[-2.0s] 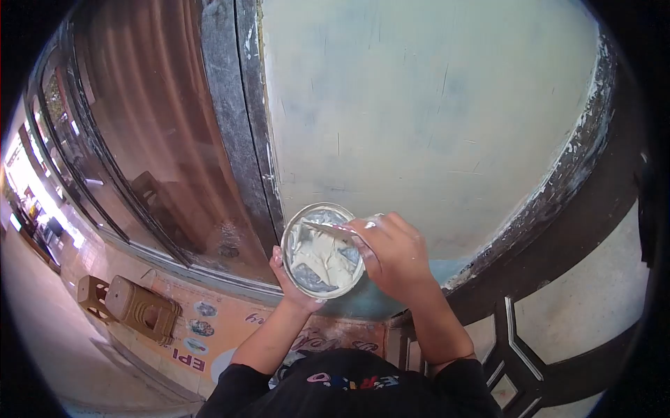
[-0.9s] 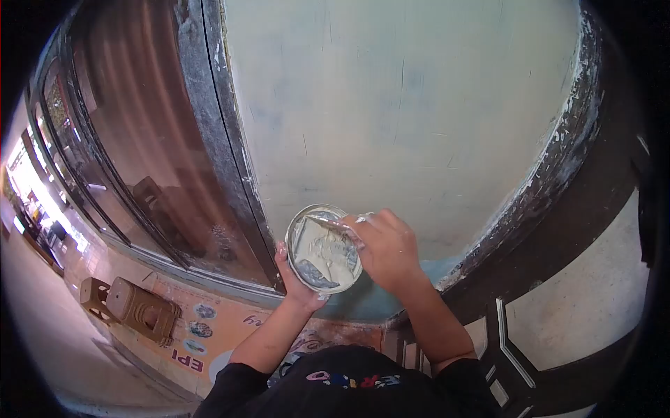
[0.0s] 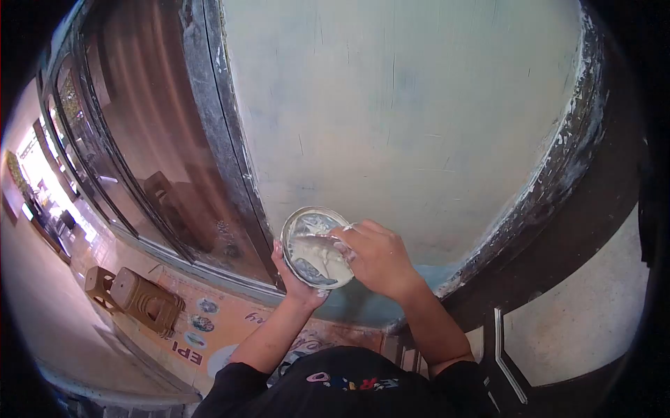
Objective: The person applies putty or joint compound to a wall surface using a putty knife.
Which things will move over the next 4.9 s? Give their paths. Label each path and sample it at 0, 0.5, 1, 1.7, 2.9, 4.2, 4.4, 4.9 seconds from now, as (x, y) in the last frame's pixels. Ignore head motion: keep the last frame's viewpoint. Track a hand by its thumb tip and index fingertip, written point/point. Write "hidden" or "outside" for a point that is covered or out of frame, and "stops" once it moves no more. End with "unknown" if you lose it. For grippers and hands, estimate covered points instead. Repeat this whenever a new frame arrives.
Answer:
round lid with putty: (320, 248) (310, 242) (295, 247) (290, 250) (281, 250) (238, 229) stops
red putty scraper: (327, 239) (320, 251) (335, 236) (313, 264) (289, 218) (251, 197) (249, 199) (243, 195)
left hand: (272, 242)/(311, 225) (258, 228)/(304, 212) (248, 228)/(296, 214) (242, 246)/(285, 226) (233, 248)/(273, 227) (198, 224)/(232, 205) (201, 222)/(234, 204) (199, 218)/(232, 200)
right hand: (347, 242)/(341, 227) (356, 252)/(335, 241) (353, 252)/(341, 241) (341, 278)/(331, 274) (306, 221)/(317, 215) (274, 231)/(260, 201) (280, 230)/(262, 211) (281, 223)/(255, 204)

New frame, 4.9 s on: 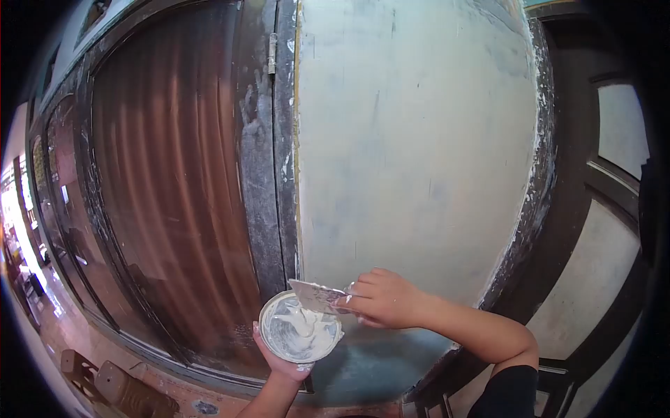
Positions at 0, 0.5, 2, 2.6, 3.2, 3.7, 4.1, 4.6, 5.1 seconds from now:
round lid with putty: (299, 326) (332, 330) (368, 314) (355, 320) (369, 314) (363, 319) (376, 343) (371, 343) (368, 325)
red putty scraper: (321, 298) (356, 297) (510, 71) (497, 25) (516, 62) (497, 27) (514, 89) (534, 53) (507, 42)
left hand: (253, 323)/(287, 303) (287, 327)/(321, 305) (324, 318)/(356, 289) (320, 337)/(329, 306) (324, 320)/(354, 291) (319, 329)/(340, 300) (335, 351)/(365, 323) (328, 350)/(358, 323) (329, 331)/(352, 308)
right hand: (361, 316)/(339, 304) (394, 310)/(373, 297) (522, 91)/(520, 79) (509, 42)/(502, 29) (531, 78)/(525, 63) (510, 45)/(501, 30) (524, 111)/(517, 93) (545, 74)/(539, 56) (517, 62)/(511, 51)

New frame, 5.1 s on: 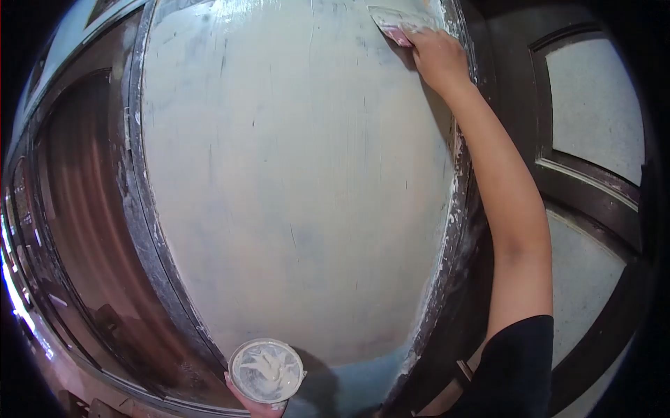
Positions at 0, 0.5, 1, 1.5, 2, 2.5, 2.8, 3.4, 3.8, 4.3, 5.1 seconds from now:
round lid with putty: (266, 371) (270, 364) (259, 368) (272, 371) (265, 379) (283, 343) (294, 353) (288, 357) (284, 358) (286, 355) (278, 351)
red putty scraper: (400, 24) outside (406, 59) (429, 111) (460, 44) (310, 320) (310, 325) (315, 329) (336, 307) (354, 288) (413, 48)
left hand: (224, 376)/(251, 355) (226, 366)/(257, 346) (223, 374)/(245, 351) (225, 368)/(259, 348) (219, 376)/(250, 355) (233, 346)/(270, 320) (247, 357)/(283, 332) (243, 360)/(277, 335) (235, 364)/(269, 336) (235, 362)/(270, 334) (232, 359)/(262, 332)
right hand: (418, 47)/(408, 35) (433, 12)/outside (426, 89)/(414, 67) (455, 141)/(443, 112) (466, 74)/(467, 51) (330, 317)/(320, 294) (325, 325)/(320, 304) (326, 333)/(329, 317) (348, 322)/(352, 297) (369, 305)/(372, 281) (425, 73)/(411, 51)

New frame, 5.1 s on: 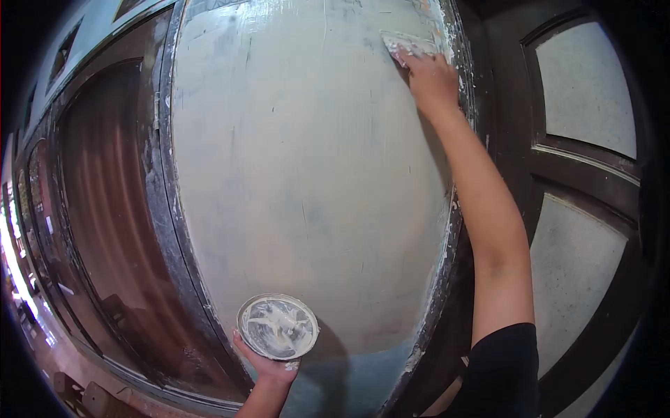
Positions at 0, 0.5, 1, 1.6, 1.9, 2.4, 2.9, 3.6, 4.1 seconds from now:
red putty scraper: (407, 47) (409, 56) (404, 58) (397, 57) (391, 67) (374, 41) (380, 21) (380, 11) (372, 58)
right hand: (419, 69)/(406, 50) (424, 77)/(409, 58) (416, 78)/(404, 61) (415, 77)/(401, 59) (415, 80)/(398, 62) (387, 57)/(377, 46) (396, 34)/(383, 22) (400, 24)/(388, 12) (390, 70)/(377, 57)

